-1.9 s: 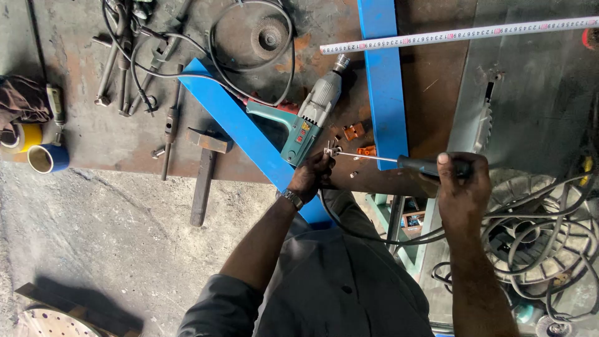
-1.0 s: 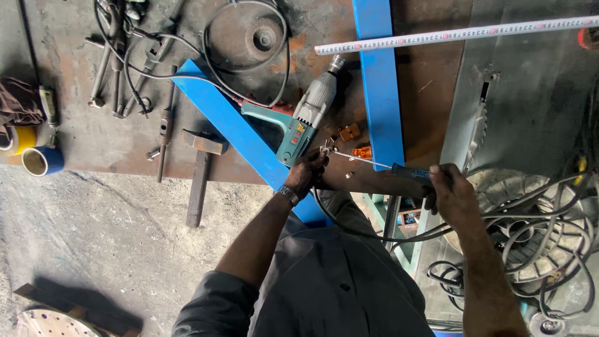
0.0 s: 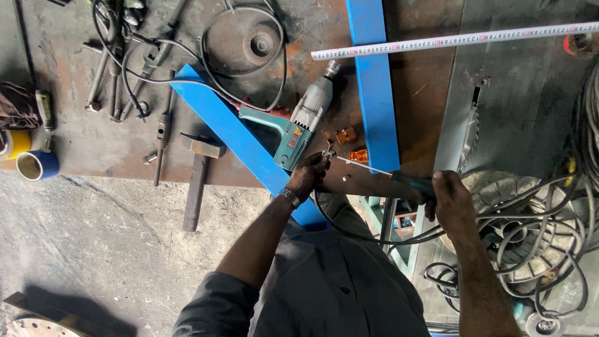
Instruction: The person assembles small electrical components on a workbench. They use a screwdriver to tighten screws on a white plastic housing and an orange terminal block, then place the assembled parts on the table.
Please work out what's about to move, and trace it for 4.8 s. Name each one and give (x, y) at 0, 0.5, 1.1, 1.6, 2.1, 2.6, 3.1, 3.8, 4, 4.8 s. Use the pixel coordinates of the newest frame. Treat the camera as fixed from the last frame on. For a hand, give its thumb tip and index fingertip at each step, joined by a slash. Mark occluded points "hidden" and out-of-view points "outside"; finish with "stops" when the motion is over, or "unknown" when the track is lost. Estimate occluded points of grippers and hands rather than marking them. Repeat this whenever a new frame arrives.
long screwdriver with dark teal handle: (402, 178) (399, 178) (400, 172) (400, 172) (394, 178) (396, 175) (382, 165) (343, 164) (343, 166) (378, 166)
small white plastic plug insert: (328, 154) (329, 151) (328, 151) (329, 151) (325, 154) (326, 154) (330, 155) (334, 159) (336, 162) (343, 162)
right hand: (434, 177)/(431, 183) (422, 189)/(431, 170) (438, 173)/(439, 170) (415, 190)/(429, 169) (418, 175)/(423, 175) (411, 188)/(422, 175) (368, 166)/(372, 156) (334, 169)/(342, 158) (334, 172)/(344, 159) (363, 159)/(368, 159)

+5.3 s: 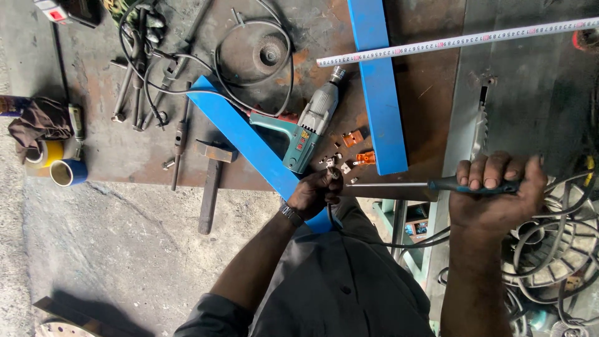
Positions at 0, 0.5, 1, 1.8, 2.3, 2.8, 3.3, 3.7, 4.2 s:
long screwdriver with dark teal handle: (440, 184) (439, 181) (437, 180) (440, 179) (441, 178) (437, 176) (399, 191) (396, 200) (387, 206)
left hand: (330, 171)/(333, 181) (332, 180)/(334, 192) (332, 178)/(334, 190) (335, 183)/(339, 185) (330, 180)/(340, 187) (326, 177)/(335, 187) (310, 184)/(311, 192) (315, 182)/(314, 189) (315, 176)/(317, 179)
right hand: (536, 166)/(505, 185) (540, 157)/(510, 178) (539, 157)/(509, 179) (543, 159)/(511, 183) (542, 159)/(509, 179) (534, 157)/(504, 176) (439, 173)/(427, 189) (434, 191)/(423, 201) (430, 204)/(412, 209)

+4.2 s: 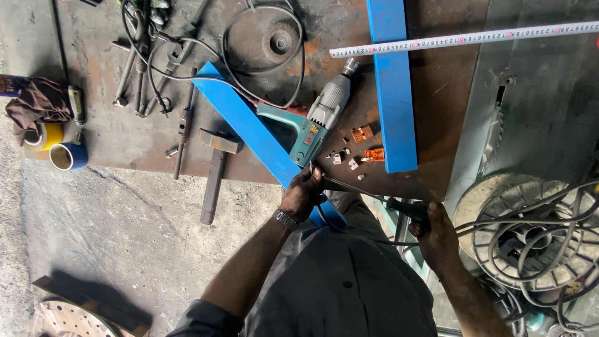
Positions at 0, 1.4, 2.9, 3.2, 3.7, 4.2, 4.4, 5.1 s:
long screwdriver with dark teal handle: (393, 203) (395, 218) (401, 217) (401, 217) (403, 221) (400, 218) (396, 210) (402, 196)
left hand: (320, 171)/(322, 174) (329, 168)/(333, 169) (332, 170)/(332, 171) (331, 170)/(333, 172) (333, 176)/(332, 177) (334, 175)/(333, 177) (324, 175)/(326, 180) (325, 172)/(327, 176)
right hand: (437, 202)/(418, 206) (408, 228)/(403, 224) (412, 226)/(411, 222) (413, 225)/(411, 219) (413, 224)/(412, 228) (406, 233)/(408, 215) (407, 226)/(409, 204) (438, 204)/(440, 191)

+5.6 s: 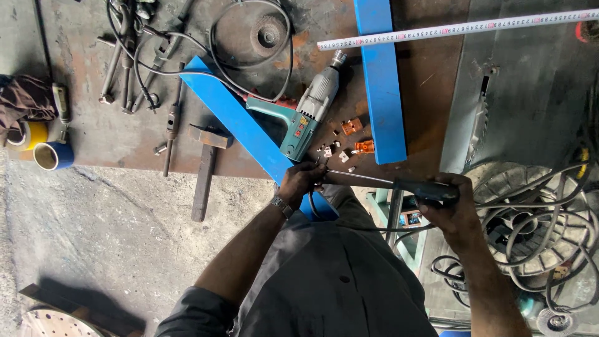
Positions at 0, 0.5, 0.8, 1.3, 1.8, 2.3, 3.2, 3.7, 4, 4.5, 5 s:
long screwdriver with dark teal handle: (402, 185) (399, 193) (399, 193) (399, 193) (393, 207) (393, 201) (398, 186) (393, 189) (394, 190) (432, 189) (373, 159)
left hand: (321, 167)/(323, 169) (321, 163)/(325, 165) (322, 162)/(326, 166) (322, 163)/(326, 168) (325, 164)/(328, 168) (322, 164)/(325, 168) (321, 160)/(325, 164) (319, 158)/(324, 165) (321, 158)/(324, 163) (334, 161)/(332, 163) (342, 161)/(343, 163)
right hand: (424, 204)/(441, 179) (419, 202)/(425, 195) (418, 201)/(425, 195) (418, 202)/(425, 196) (398, 217)/(399, 218) (411, 204)/(417, 192) (433, 186)/(433, 182) (409, 205)/(422, 188) (419, 195)/(424, 189) (461, 159)/(452, 157) (352, 147)/(356, 147)

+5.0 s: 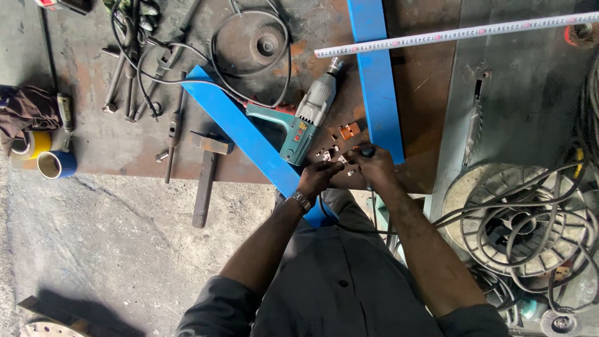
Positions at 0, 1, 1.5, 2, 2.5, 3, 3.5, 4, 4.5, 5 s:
long screwdriver with dark teal handle: (370, 164) (407, 176) (403, 179) (401, 180) (398, 196) (391, 192) (397, 186) stops
left hand: (338, 166)/(340, 168) (324, 167)/(326, 169) (321, 166)/(328, 169) (322, 166)/(325, 171) (324, 171)/(326, 174) (319, 166)/(322, 171) (322, 164)/(325, 169) stops
right hand: (348, 152)/(353, 153) (446, 167)/(436, 169) (416, 187)/(436, 178) (439, 172)/(426, 180) (412, 205)/(413, 204) (412, 200)/(409, 195) (422, 192)/(433, 180) (417, 194)/(423, 193) stops

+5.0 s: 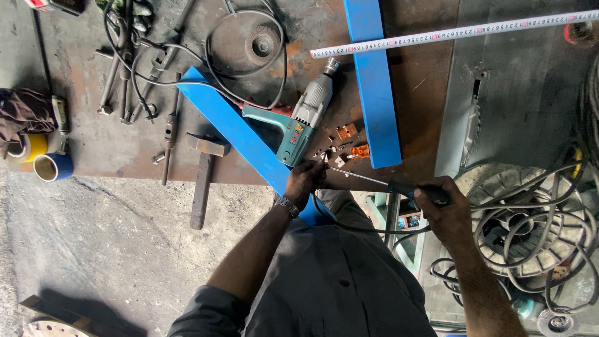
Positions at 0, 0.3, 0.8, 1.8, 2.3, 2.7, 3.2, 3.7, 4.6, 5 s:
long screwdriver with dark teal handle: (397, 187) (397, 187) (397, 190) hidden hidden hidden (408, 112) (387, 119) (368, 159) (359, 189)
black power cable: (367, 230) (367, 229) (366, 225) hidden hidden hidden (383, 192) (394, 186) (387, 189) (392, 195)
left hand: (320, 161)/(324, 169) (320, 160)/(321, 167) (316, 159)/(318, 167) (279, 167)/(285, 176) (204, 216)/(213, 218) (240, 170)/(244, 174) (335, 128)/(334, 132) (355, 122)/(357, 133) (354, 123)/(354, 109) (321, 93)/(317, 83)
right hand: (416, 193)/(423, 187) (421, 189)/(423, 191) (415, 208)/(417, 189) (402, 138)/(397, 139) unknown

